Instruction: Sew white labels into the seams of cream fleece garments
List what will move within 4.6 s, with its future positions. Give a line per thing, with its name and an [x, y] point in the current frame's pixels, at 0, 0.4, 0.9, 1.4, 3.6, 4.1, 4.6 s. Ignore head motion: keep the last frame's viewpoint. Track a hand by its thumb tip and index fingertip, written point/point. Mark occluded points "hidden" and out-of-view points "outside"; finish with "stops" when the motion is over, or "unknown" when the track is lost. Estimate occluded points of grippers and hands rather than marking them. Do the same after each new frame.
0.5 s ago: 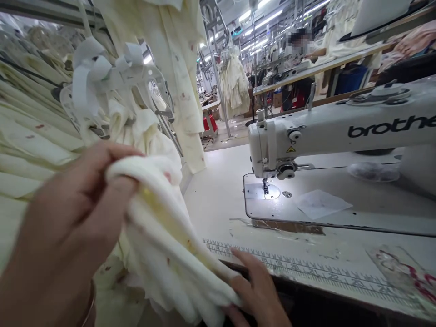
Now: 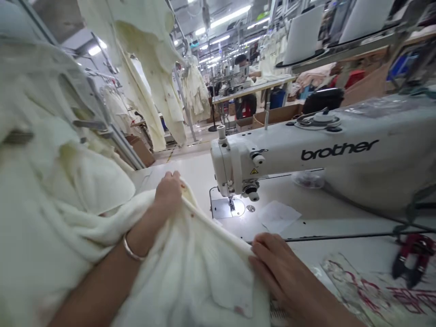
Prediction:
cream fleece garment: [181, 268] [162, 222] [164, 234] [166, 228] hidden [163, 222] [162, 223]
left hand: [175, 182]/[178, 178] [233, 280]/[227, 285] [254, 278]/[255, 263] [252, 249]/[248, 249] unknown
right hand: [256, 256]/[254, 267] [265, 321]/[251, 307] [286, 281]/[281, 286] [272, 256]/[277, 261] unknown

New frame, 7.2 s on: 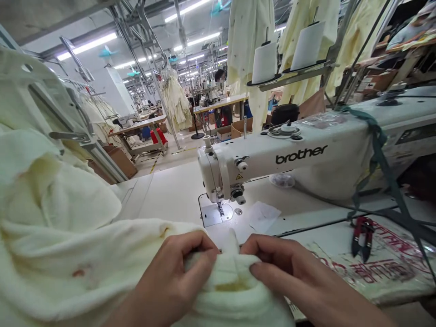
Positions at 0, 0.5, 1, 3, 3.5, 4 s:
cream fleece garment: [129, 268] [147, 258] [165, 245] [157, 227] [150, 234] [122, 267]
left hand: [216, 251]/[216, 266] [256, 244]/[245, 243] [255, 253]/[260, 252] [218, 207]/[218, 208] [213, 203]/[214, 208] [220, 277]/[221, 257]
right hand: [249, 260]/[244, 268] [263, 246]/[262, 255] [276, 259]/[262, 257] [221, 208]/[226, 210] unknown

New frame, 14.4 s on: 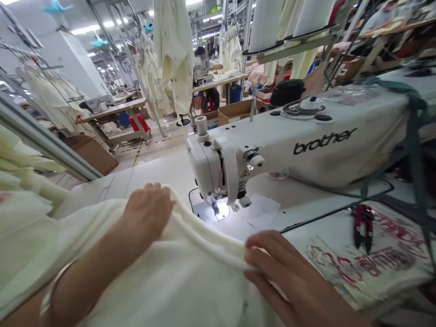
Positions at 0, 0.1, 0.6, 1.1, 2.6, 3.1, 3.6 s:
cream fleece garment: [157, 272] [167, 266] [174, 289] [170, 270] [152, 256] hidden hidden
left hand: [175, 199]/[171, 203] [212, 243]/[204, 236] [227, 269]/[213, 251] [264, 270]/[254, 259] [212, 212]/[207, 218] unknown
right hand: [258, 268]/[257, 276] [278, 292]/[269, 287] [284, 263]/[285, 267] [283, 260]/[284, 259] unknown

